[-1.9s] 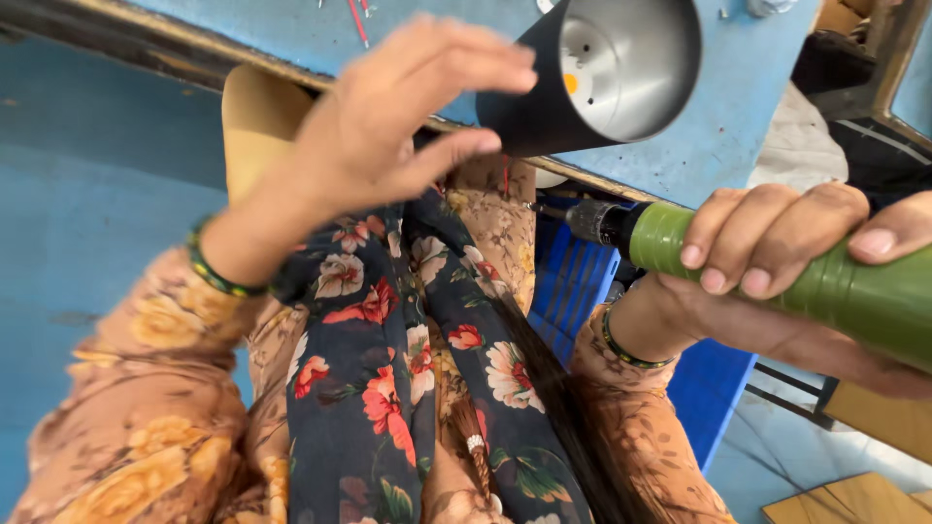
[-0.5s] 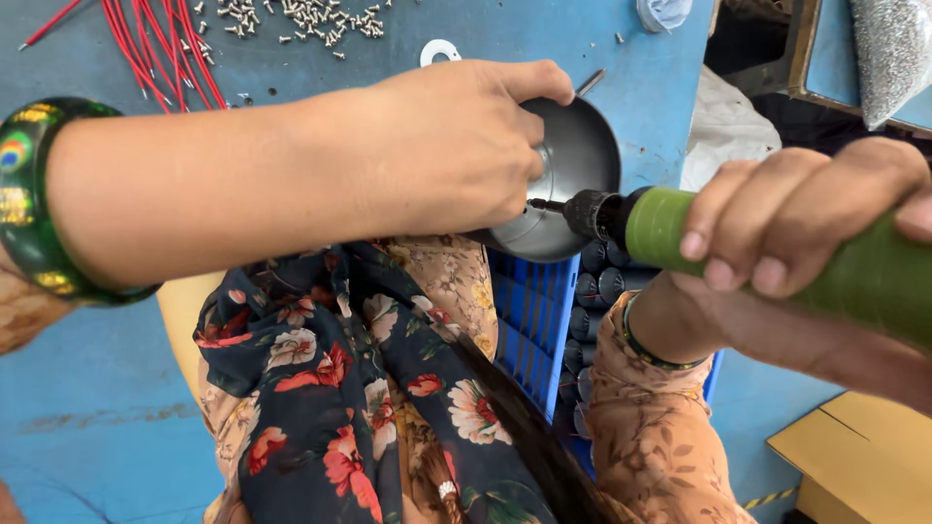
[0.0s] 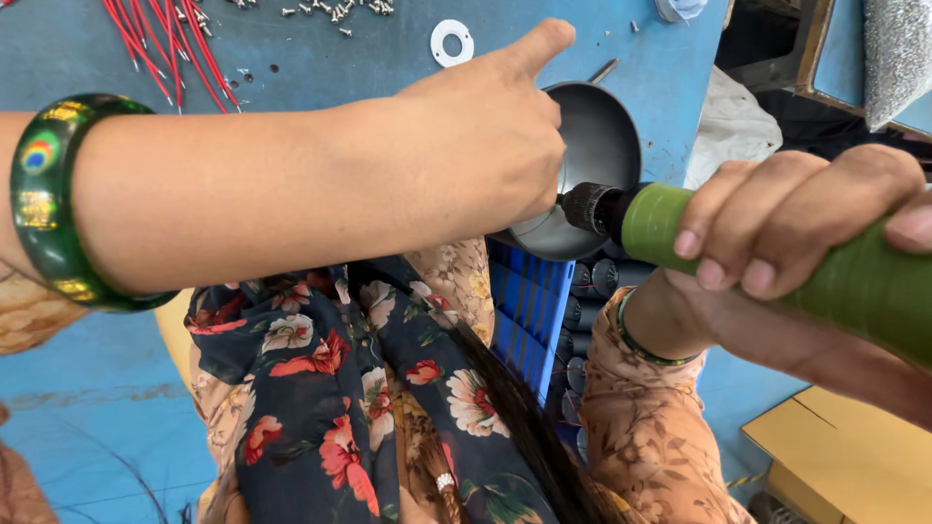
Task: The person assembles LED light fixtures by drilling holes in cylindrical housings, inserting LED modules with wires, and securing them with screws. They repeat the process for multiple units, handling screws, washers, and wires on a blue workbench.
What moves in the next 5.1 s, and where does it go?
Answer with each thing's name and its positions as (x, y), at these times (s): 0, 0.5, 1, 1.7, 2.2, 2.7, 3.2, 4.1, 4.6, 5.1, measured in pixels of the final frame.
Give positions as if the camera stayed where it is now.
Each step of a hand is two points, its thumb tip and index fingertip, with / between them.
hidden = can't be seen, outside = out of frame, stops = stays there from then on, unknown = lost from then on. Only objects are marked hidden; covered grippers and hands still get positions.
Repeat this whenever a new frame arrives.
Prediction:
green electric screwdriver: (786, 259) (771, 291) (759, 289) (721, 147) (728, 149) (754, 237) (721, 146) (791, 95) outside outside
black cylindrical housing: (575, 172) (575, 172) (575, 172) (519, 174) (525, 190) (547, 248) (527, 184) (493, 175) outside outside
left hand: (481, 193)/(479, 197) (455, 273)/(475, 234) (486, 236)/(502, 232) (489, 280)/(458, 165) (502, 296)/(472, 182) (533, 330)/(508, 229) (509, 280)/(483, 167) (479, 263)/(445, 145) (425, 20)/outside outside
right hand: outside/(893, 234) outside/(841, 280) outside/(769, 303) (893, 357)/(728, 175) (931, 369)/(724, 179) outside/(770, 265) (826, 339)/(697, 182) (663, 159)/(703, 111) (574, 155)/(581, 132) (550, 165)/(563, 144)

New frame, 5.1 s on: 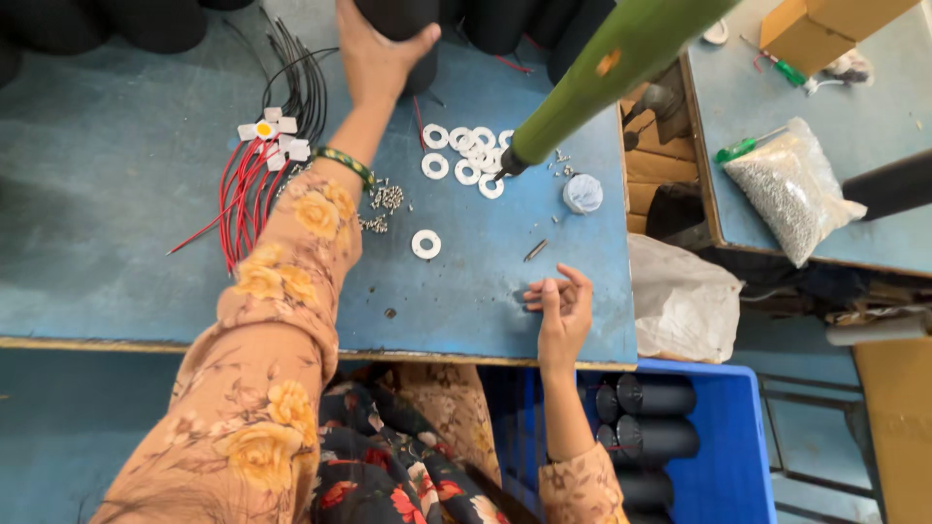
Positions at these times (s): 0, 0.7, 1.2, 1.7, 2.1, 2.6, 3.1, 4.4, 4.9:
black cylindrical housing: (399, 29) outside hidden hidden hidden hidden hidden hidden hidden
black cylindrical housing: hidden hidden hidden (170, 68) (433, 355) (446, 367) (461, 317) (469, 328) (466, 320)
left hand: (455, 19)/outside outside unknown
right hand: (548, 282)/(558, 267) (550, 279)/(559, 264) (551, 268)/(560, 255) (538, 271)/(549, 260) (478, 290)/(467, 242) (441, 391)/(430, 343) (429, 368)/(465, 318) (428, 376)/(483, 327) (424, 365)/(477, 324)

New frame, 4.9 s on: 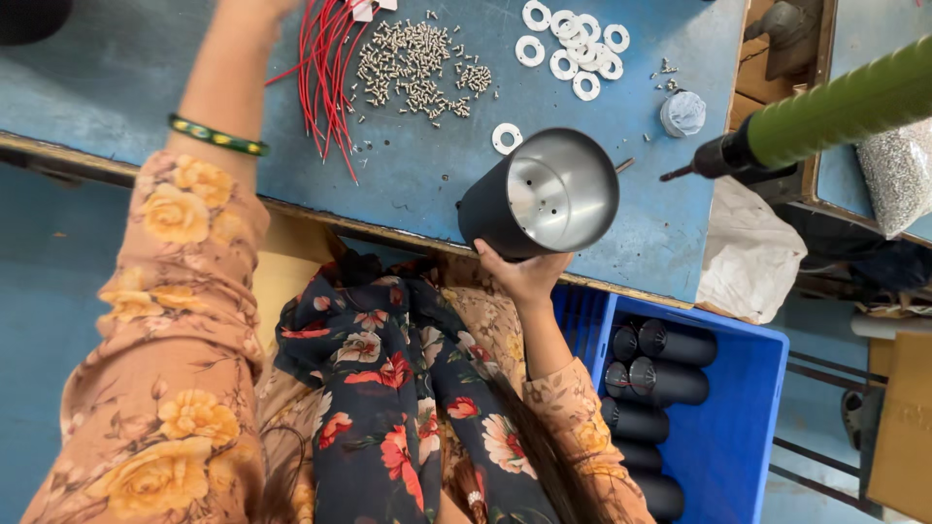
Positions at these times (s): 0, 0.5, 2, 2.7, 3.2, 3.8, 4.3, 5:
LED module with red and black wires: hidden (289, 49) (456, 264) stops
thin paste applicator stick: hidden hidden hidden hidden (666, 127) (664, 124) (679, 137) (702, 157)
right hand: (479, 241)/(540, 210) (467, 237)/(532, 204) (679, 129)/(687, 119) (674, 116)/(677, 111) (673, 121)/(674, 113) (681, 122)/(682, 117) (701, 117)/(693, 122) (724, 170)/(725, 162)

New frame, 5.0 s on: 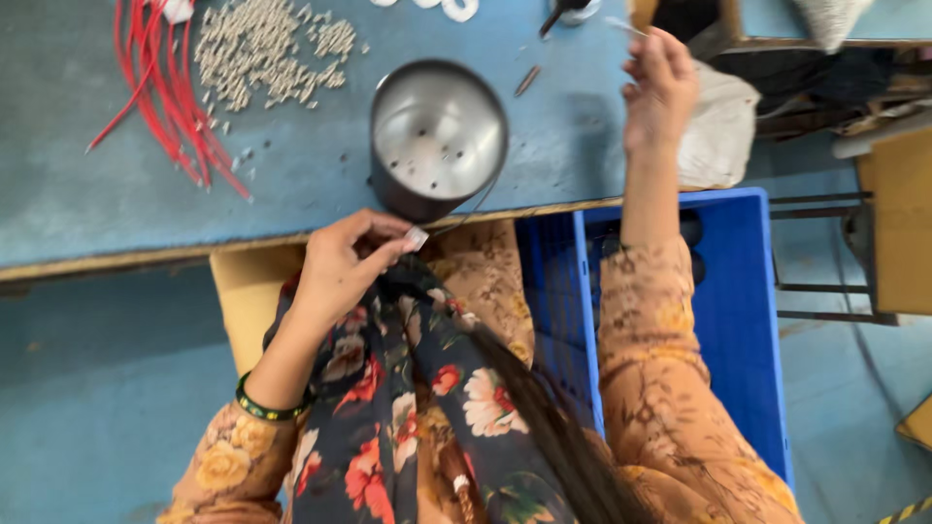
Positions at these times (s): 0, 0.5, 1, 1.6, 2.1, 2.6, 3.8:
thin paste applicator stick: (629, 28) (486, 233) (435, 248) (434, 244) (433, 245) (428, 240) (425, 245)
left hand: (408, 240)/(408, 229) (397, 242)/(399, 215) (397, 259)/(384, 207) (387, 254)/(373, 205) (392, 248)/(367, 199) (393, 250)/(359, 205) (380, 251)/(332, 209)
right hand: (655, 34)/(654, 24) (525, 225)/(524, 215) (471, 232)/(468, 223) (470, 236)/(471, 225) (468, 238)/(462, 229) (464, 234)/(457, 226) (466, 246)/(458, 244)

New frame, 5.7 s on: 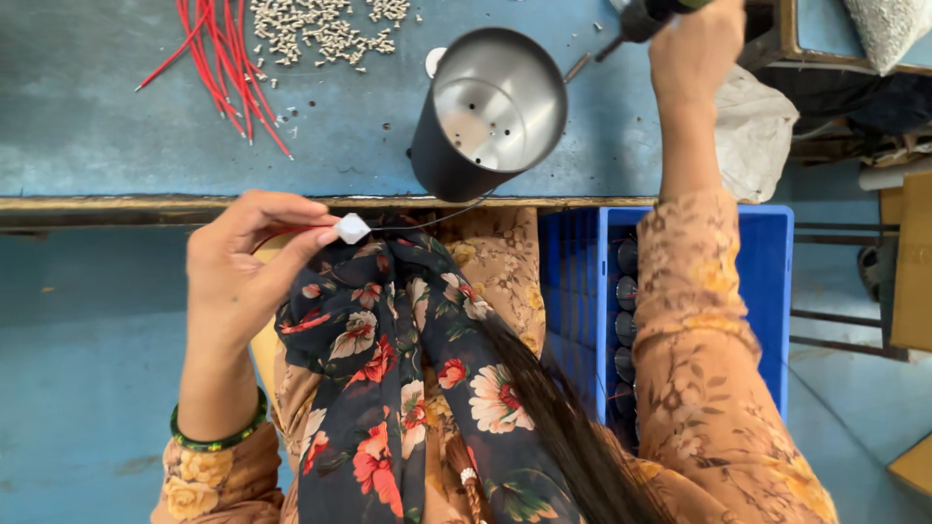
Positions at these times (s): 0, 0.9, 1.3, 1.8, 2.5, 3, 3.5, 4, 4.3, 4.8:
LED module with red and black wires: (351, 229) (419, 244) (435, 218) (426, 233) (412, 243) (521, 131) outside outside outside (592, 39)
left hand: (326, 231)/(313, 207) (387, 262)/(384, 255) (350, 229)/(347, 208) (360, 245)/(370, 228) (365, 221)/(363, 202) (403, 132)/(385, 105) (457, 5)/outside unknown

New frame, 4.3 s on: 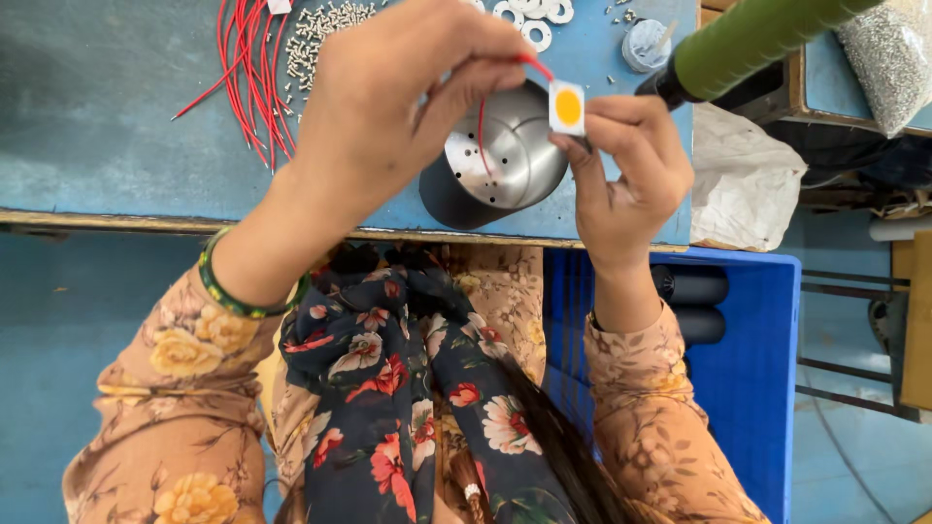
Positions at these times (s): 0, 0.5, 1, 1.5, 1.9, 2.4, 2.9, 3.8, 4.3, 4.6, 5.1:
LED module with red and black wires: (566, 108) (583, 138) (560, 130) (578, 143) (573, 143) (570, 144) (541, 145) (524, 135) (536, 121) (538, 105) (535, 96)
left hand: (497, 76)/(503, 56) (491, 83)/(523, 58) (480, 69)/(520, 31) (491, 78)/(529, 49) (489, 79)/(526, 50) (496, 94)/(530, 61) (484, 112)/(495, 94) (482, 115)/(485, 113) (480, 111)/(485, 112) (479, 110)/(472, 111) (484, 105)/(469, 91)
right hand: (558, 133)/(577, 124) (581, 121)/(588, 118) (563, 109)/(584, 98) (568, 112)/(590, 103) (568, 111)/(588, 101) (567, 114)/(587, 103) (560, 114)/(581, 102) (559, 109)/(578, 98) (554, 110)/(562, 97) (559, 108)/(565, 91) (554, 119)/(565, 108)

